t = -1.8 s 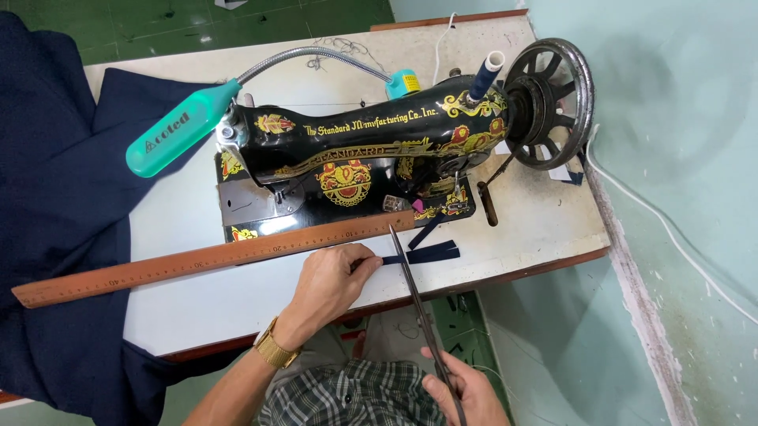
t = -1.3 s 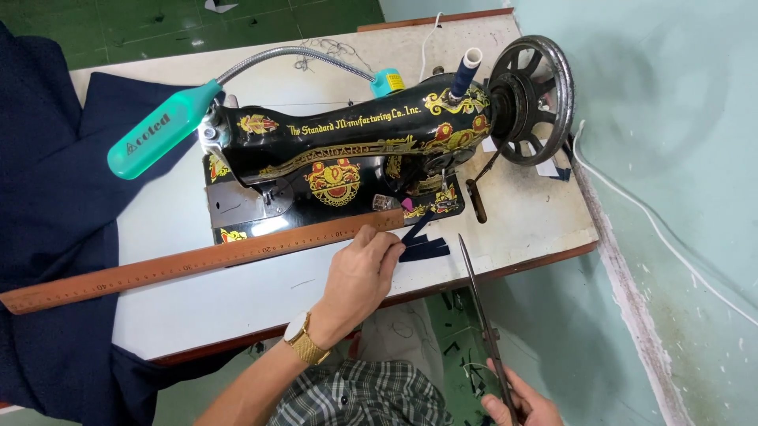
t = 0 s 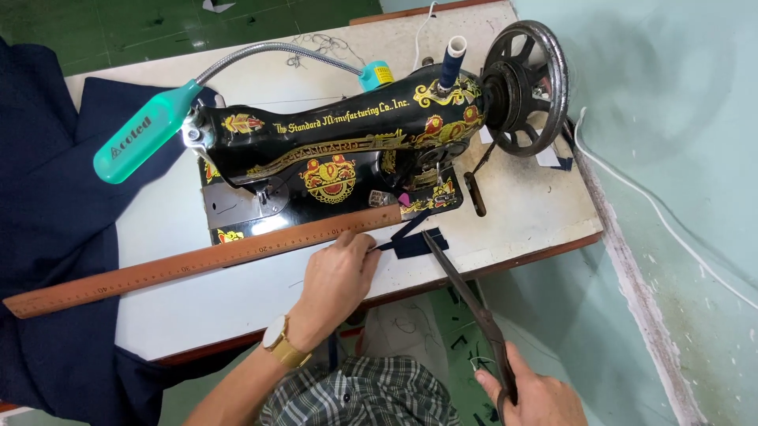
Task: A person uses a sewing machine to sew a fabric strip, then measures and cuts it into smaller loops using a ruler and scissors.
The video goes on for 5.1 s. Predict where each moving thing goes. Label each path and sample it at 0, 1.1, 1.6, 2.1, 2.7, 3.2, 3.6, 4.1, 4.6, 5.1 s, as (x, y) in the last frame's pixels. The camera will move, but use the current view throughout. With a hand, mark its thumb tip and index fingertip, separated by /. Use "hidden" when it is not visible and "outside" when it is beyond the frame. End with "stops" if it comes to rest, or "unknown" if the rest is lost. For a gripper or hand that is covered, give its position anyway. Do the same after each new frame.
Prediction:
large metal scissors: (483, 317) (438, 336) (426, 319) (423, 318) (423, 318) (472, 335) (487, 330) (475, 326) (479, 320) (473, 339)
long navy fabric strip: (384, 246) (380, 248) (380, 253) (380, 253) (380, 255) (385, 240) (417, 233) (422, 236) (411, 237) (417, 240)
left hand: (378, 250)/(372, 248) (362, 252)/(362, 255) (362, 254)/(361, 255) (364, 256)/(362, 256) (364, 256)/(362, 256) (370, 250)/(369, 249) (411, 240)/(406, 243) (415, 239)/(406, 244) (401, 243)/(398, 238) (409, 242)/(406, 242)
right hand: (479, 375)/(498, 351) (456, 383)/(439, 367) (431, 367)/(427, 341) (420, 361)/(420, 336) (419, 362)/(420, 337) (471, 392)/(467, 362) (482, 387)/(494, 358) (472, 380)/(487, 345) (478, 376)/(492, 349) (492, 396)/(481, 371)

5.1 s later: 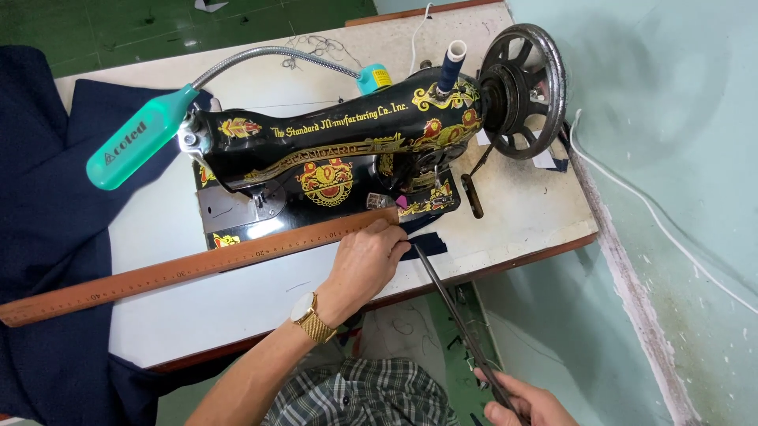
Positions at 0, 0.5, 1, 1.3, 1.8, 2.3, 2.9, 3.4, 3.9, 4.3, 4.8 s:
large metal scissors: (469, 338) (473, 332) (477, 328) (476, 325) (488, 336) (491, 337) (486, 325) (489, 322) (491, 322) (493, 327) (468, 351)
long navy fabric strip: (413, 240) (415, 240) (391, 244) (396, 244) (408, 243) (414, 248) (413, 251) (398, 260) stops
left hand: (405, 242)/(402, 243) (406, 240)/(403, 242) (380, 251)/(378, 244) (379, 250)/(378, 249) (396, 253)/(387, 254) (403, 258)/(396, 260) (404, 259)/(394, 265) (387, 268)/(375, 278) (386, 269)/(374, 285) stops
right hand: (489, 396)/(477, 370) (485, 384)/(479, 358) (478, 377)/(476, 359) (480, 379)/(479, 354) (490, 394)/(486, 371) (490, 397)/(493, 365) (485, 380)/(491, 353) (489, 376)/(497, 363) (493, 373)/(497, 354) (495, 381)/(499, 350) (512, 395)/(482, 393)

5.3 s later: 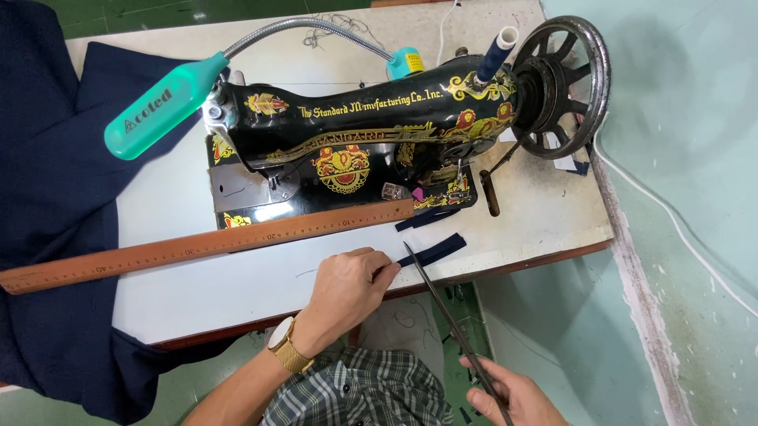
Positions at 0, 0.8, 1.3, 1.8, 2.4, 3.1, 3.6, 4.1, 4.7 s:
large metal scissors: (462, 338) (442, 320) (440, 321) (499, 338) (495, 326) (496, 322) (500, 323) (471, 354) (456, 337)
long navy fabric strip: (407, 260) (407, 261) (407, 262) (407, 241) (442, 232) (425, 241) (413, 247) (412, 249) (409, 255)
left hand: (398, 263)/(384, 279) (397, 264)/(384, 279) (397, 264)/(385, 278) (393, 251)/(393, 245) (435, 239)/(426, 244) (420, 252)/(413, 248) (398, 252)/(392, 263) stops
right hand: (471, 384)/(459, 361) (438, 363)/(436, 339) (438, 360)/(434, 343) (496, 392)/(492, 365) (491, 379)/(503, 345) (489, 374)/(504, 352) (493, 374)/(506, 351) (503, 396)/(474, 389) (466, 380)/(452, 366)

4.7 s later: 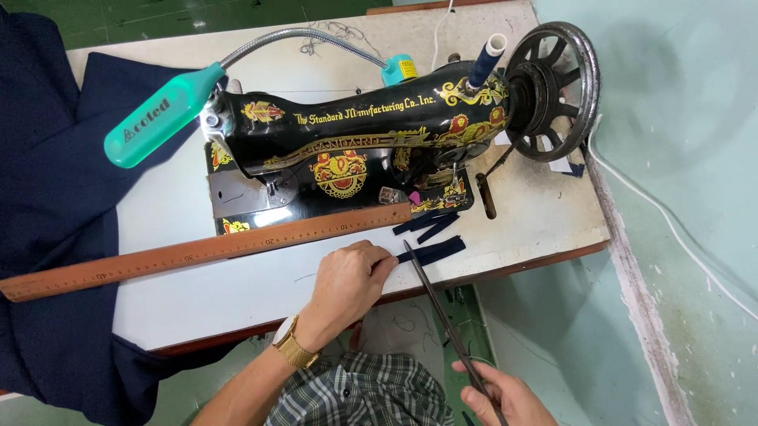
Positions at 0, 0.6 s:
large metal scissors: (455, 338) (439, 323)
right hand: (465, 381)/(451, 368) (434, 361)/(432, 341)

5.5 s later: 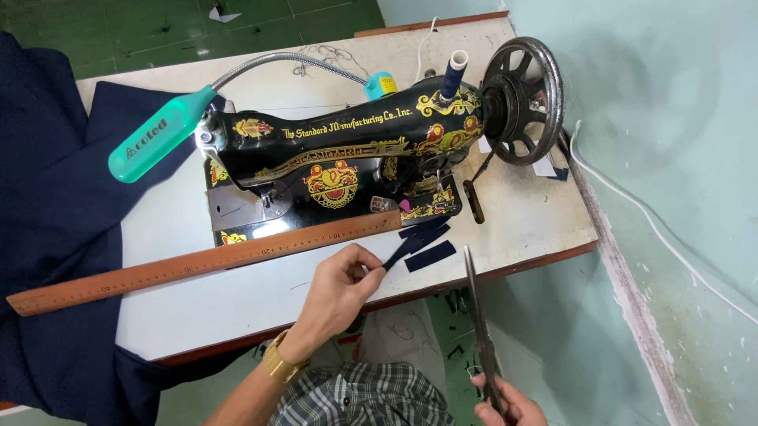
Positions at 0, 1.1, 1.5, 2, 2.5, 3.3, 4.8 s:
large metal scissors: hidden (506, 281) (512, 283) (510, 282) (507, 283) (529, 287) (455, 339)
long navy fabric strip: (397, 254) (445, 308) (445, 306) (440, 311) (438, 331) (428, 309) (416, 273)
left hand: (381, 269)/(379, 273) (432, 332)/(424, 340) (433, 328)/(428, 337) (438, 342)/(433, 346) (435, 312)/(429, 319) (414, 307)/(421, 304) (404, 274)/(409, 278)

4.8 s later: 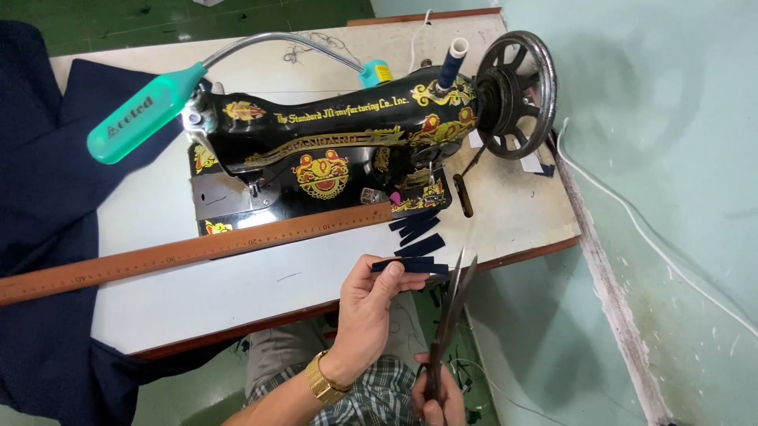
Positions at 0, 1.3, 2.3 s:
large metal scissors: (443, 331) (447, 334) (522, 193)
long navy fabric strip: (409, 265) (439, 284) (372, 308)
left hand: (397, 266)/(401, 270) (432, 282)/(432, 287) (374, 301)/(370, 313)
right hand: (427, 387)/(417, 355) (420, 372)/(418, 364) (516, 224)/(530, 200)

